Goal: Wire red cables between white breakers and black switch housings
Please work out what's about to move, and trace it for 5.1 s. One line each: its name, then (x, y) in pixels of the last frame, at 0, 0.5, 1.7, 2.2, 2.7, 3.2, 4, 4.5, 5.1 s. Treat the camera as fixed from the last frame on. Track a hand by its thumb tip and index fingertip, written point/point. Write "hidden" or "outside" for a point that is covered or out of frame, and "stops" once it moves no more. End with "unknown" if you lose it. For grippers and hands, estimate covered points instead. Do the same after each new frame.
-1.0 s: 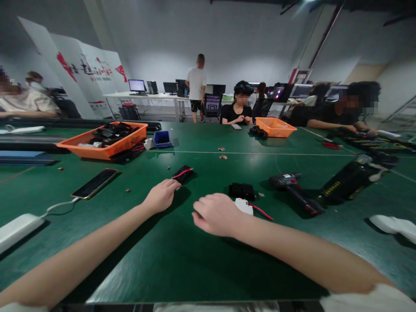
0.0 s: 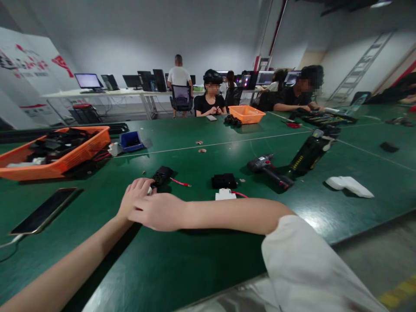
black switch housing with red cables: (162, 177) (162, 177) (162, 177) (162, 177) (162, 177) (166, 176) (137, 196) stops
left hand: (152, 187)/(154, 184) (158, 178)/(157, 174) (186, 181)/(186, 181) (173, 188)/(173, 182) (186, 196)/(185, 195) (170, 184)/(167, 169) (134, 207)/(136, 191) stops
right hand: (151, 216)/(148, 217) (213, 221)/(209, 215) (212, 254)/(212, 250) (211, 245)/(213, 244) (213, 240)/(211, 240) (214, 235)/(214, 235) stops

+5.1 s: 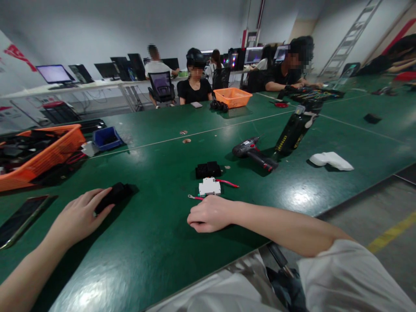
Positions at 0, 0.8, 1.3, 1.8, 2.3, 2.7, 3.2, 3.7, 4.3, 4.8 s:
black switch housing with red cables: (116, 195) (117, 196) (117, 201) (117, 203) (116, 205) (118, 207) (110, 206) (114, 211) (99, 215) (85, 219)
white breaker: hidden hidden (64, 222) (66, 221) (63, 223) (64, 222) (57, 227) (62, 222) (58, 220) (63, 218)
left hand: (112, 205)/(112, 188) (109, 205)/(113, 184) (110, 203)/(111, 193) (113, 206)/(120, 190) (117, 209)/(121, 195) (122, 209)/(123, 197) (111, 205)/(110, 199) (122, 209)/(120, 200) (112, 208)/(114, 201) (141, 221)/(150, 213)

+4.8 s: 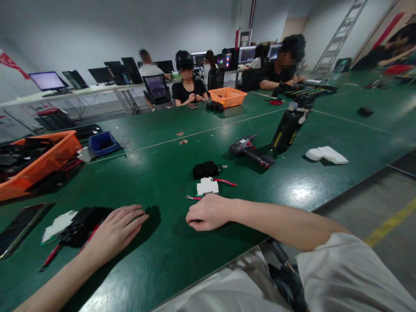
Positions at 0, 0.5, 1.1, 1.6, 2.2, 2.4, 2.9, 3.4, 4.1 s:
black switch housing: (205, 170) (205, 170) (205, 170) (205, 170) (205, 170) (202, 169) (207, 158) stops
left hand: (140, 225)/(149, 216) (198, 230)/(206, 224) (188, 202)/(198, 195) (184, 197)/(193, 190) (184, 192)/(192, 189) (183, 194)/(193, 190) (186, 196)/(192, 192) (188, 194)/(190, 195) (186, 194)/(188, 195)
right hand: (192, 224)/(193, 223) (207, 182)/(201, 180) (210, 183)/(204, 174) (210, 194)/(203, 184) (211, 189)/(204, 179) (210, 186)/(204, 176) (209, 180)/(206, 172) (209, 192)/(202, 179) (208, 189)/(203, 175)

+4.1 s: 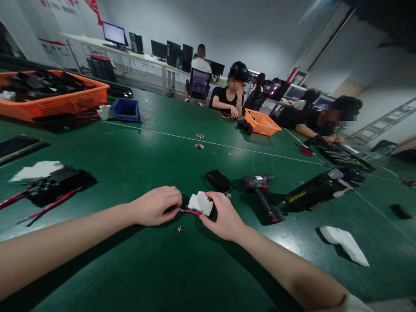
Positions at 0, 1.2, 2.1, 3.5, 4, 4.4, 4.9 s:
right hand: (202, 216)/(204, 195) (208, 211)/(203, 193) (206, 209)/(204, 204) stops

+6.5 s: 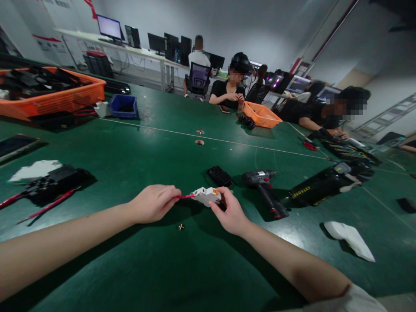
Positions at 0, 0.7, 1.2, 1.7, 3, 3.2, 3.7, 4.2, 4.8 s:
left hand: (175, 197)/(180, 196) (175, 197)/(181, 194) (175, 194)/(180, 192) (176, 196)/(180, 194) (174, 195)/(180, 194) (173, 195)/(180, 195) (176, 201)/(182, 200) (181, 202)/(186, 199) (182, 204)/(187, 197)
right hand: (210, 203)/(211, 194) (212, 202)/(211, 193) (211, 203)/(209, 194) (210, 203)/(210, 193) (210, 203)/(209, 195) (210, 204)/(209, 197) (209, 206)/(205, 199) (208, 206)/(208, 188) (257, 189)/(267, 192)

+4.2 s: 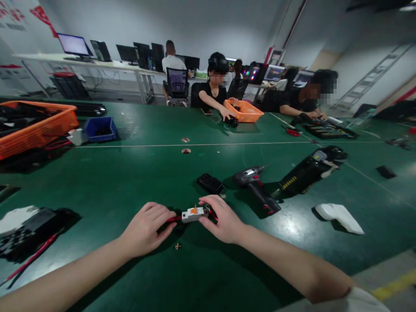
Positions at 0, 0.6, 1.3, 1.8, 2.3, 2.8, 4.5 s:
cordless drill: (255, 185) (256, 185) (253, 185) (267, 192) (247, 224) (227, 232) hidden
white breaker with red cable: (193, 214) (195, 218) (195, 218) (193, 219) (189, 222) (189, 222) (193, 221)
left hand: (173, 224)/(178, 219) (174, 226)/(178, 216) (172, 233)/(183, 222) (169, 240)/(184, 225) (166, 238)/(180, 228) (166, 238)/(182, 227) (168, 236)/(186, 225)
right hand: (201, 222)/(199, 204) (249, 191)/(260, 191) (248, 191)/(256, 189) (267, 195)/(252, 188) (266, 241)/(237, 235) (238, 246)/(217, 245) unknown

